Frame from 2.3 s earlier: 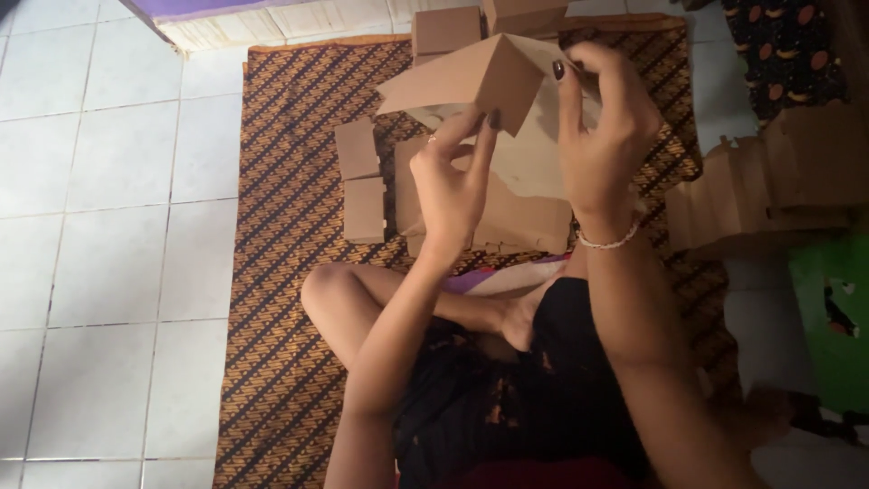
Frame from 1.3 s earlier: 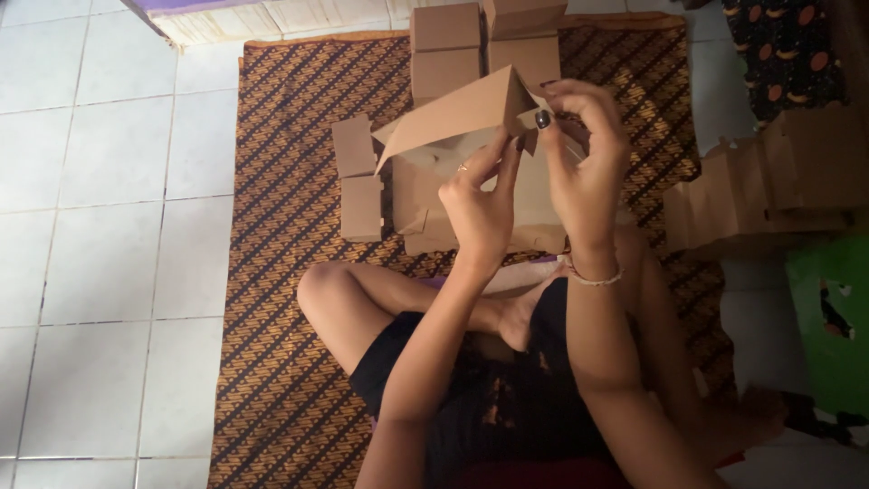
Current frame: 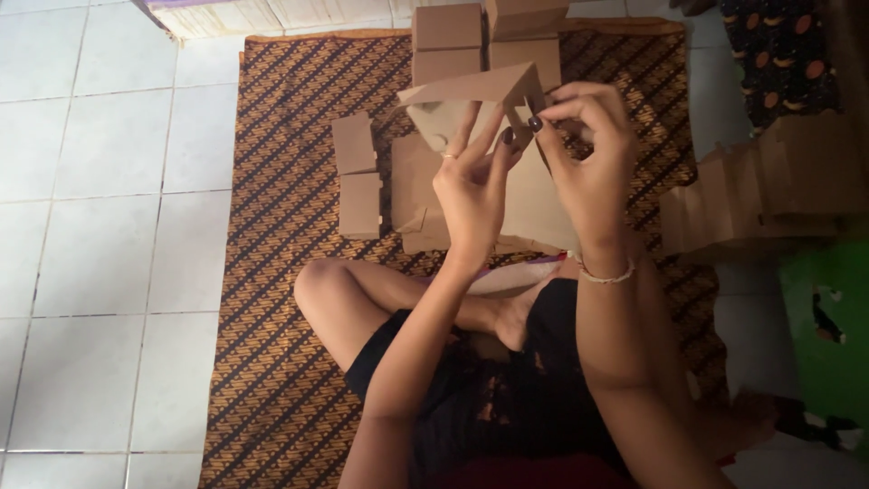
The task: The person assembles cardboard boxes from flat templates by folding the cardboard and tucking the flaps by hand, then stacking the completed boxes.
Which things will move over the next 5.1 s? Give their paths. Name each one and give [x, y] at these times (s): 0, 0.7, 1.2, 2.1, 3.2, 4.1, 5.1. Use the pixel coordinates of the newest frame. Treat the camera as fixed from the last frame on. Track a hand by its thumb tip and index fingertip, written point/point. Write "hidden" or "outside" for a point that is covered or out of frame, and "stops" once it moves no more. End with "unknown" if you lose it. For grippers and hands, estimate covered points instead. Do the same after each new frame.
brown cardboard box template: [502, 143] [469, 143] [480, 144] [499, 141] [504, 193] [515, 179] [493, 176]
left hand: [509, 151]/[503, 110] [519, 156]/[510, 120] [491, 142]/[469, 120] [528, 201]/[535, 166] [514, 170]/[529, 164] [535, 180]/[545, 174] [521, 174]/[529, 163]
right hand: [535, 130]/[544, 118] [530, 128]/[536, 126] [511, 172]/[491, 151] [520, 150]/[501, 50] [501, 161]/[502, 150] [517, 136]/[522, 132] [552, 140]/[536, 132]

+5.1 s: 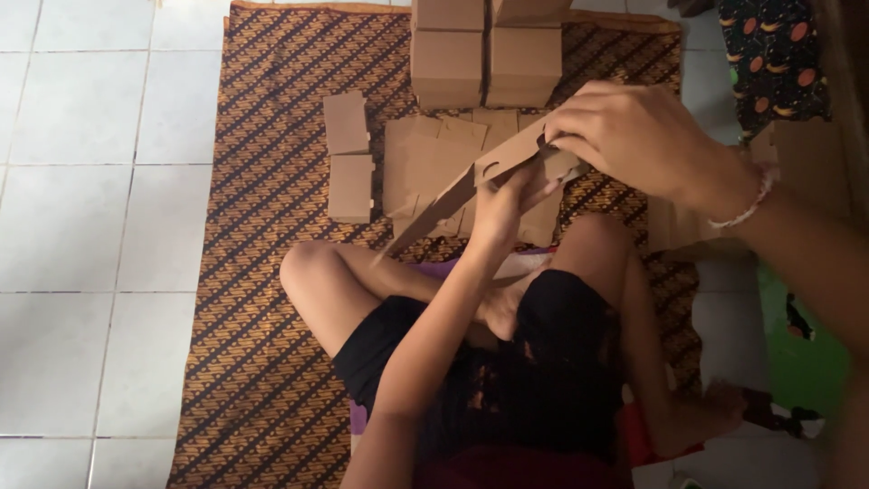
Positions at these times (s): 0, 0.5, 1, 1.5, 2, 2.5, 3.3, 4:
left hand: [526, 169]/[534, 159] [522, 161]/[534, 151] [526, 167]/[538, 149] [529, 168]/[539, 149] [533, 162]/[537, 142] [527, 160]/[534, 145] [543, 177]/[539, 159] [561, 189]/[544, 156]
right hand: [566, 136]/[551, 128] [562, 136]/[555, 131] [564, 136]/[554, 130] [563, 131]/[555, 130] [573, 138]/[560, 129] [590, 151]/[552, 137] [553, 175]/[522, 165] [525, 173]/[525, 161]

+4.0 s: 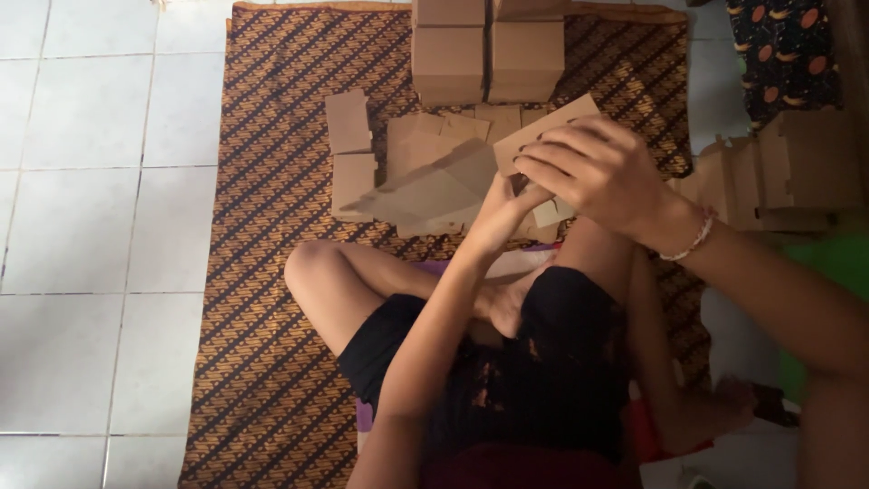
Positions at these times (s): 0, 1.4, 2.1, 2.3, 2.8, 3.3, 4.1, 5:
brown cardboard box template: [505, 170] [496, 161] [508, 128] [499, 156] [498, 157] [495, 157] [489, 159] [487, 160]
left hand: [561, 187]/[544, 154] [461, 146]/[472, 136] [510, 143]/[513, 128] [510, 147]/[522, 125] [520, 146]/[521, 126] [512, 152]/[516, 129] [512, 156]/[527, 142] [505, 175]/[508, 153]
right hand: [522, 172]/[523, 160] [559, 113]/[561, 120] [543, 82]/[543, 86] [548, 95]/[548, 89] [542, 103]/[543, 101] [542, 102]/[543, 98] [524, 114]/[531, 114] [520, 108]/[523, 112]

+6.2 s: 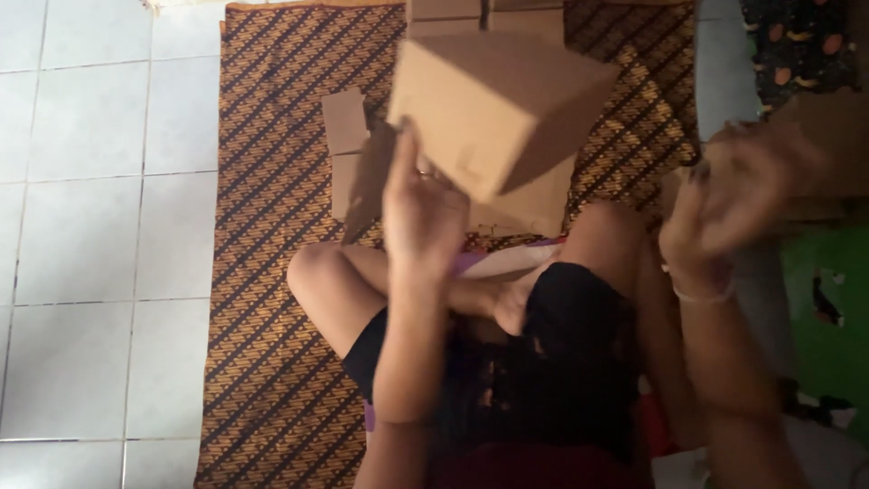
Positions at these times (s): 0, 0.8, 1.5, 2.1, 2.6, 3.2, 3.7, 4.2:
brown cardboard box template: [482, 120] [484, 113] [490, 104] [497, 100] [488, 95] [458, 102] [466, 133] [473, 142]
left hand: [405, 138]/[426, 117] [392, 146]/[412, 134] [478, 164]/[390, 135] [485, 169]/[403, 124] [480, 170]/[400, 125] [360, 148]/[370, 125] [387, 205]/[449, 198] [480, 146]/[467, 134]
right hand: [701, 167]/[733, 139] [535, 121]/[550, 86] [557, 109]/[554, 78] [568, 115]/[559, 108] [538, 117]/[569, 80] [540, 96]/[538, 85] [539, 107]/[551, 85] [549, 118]/[556, 73]

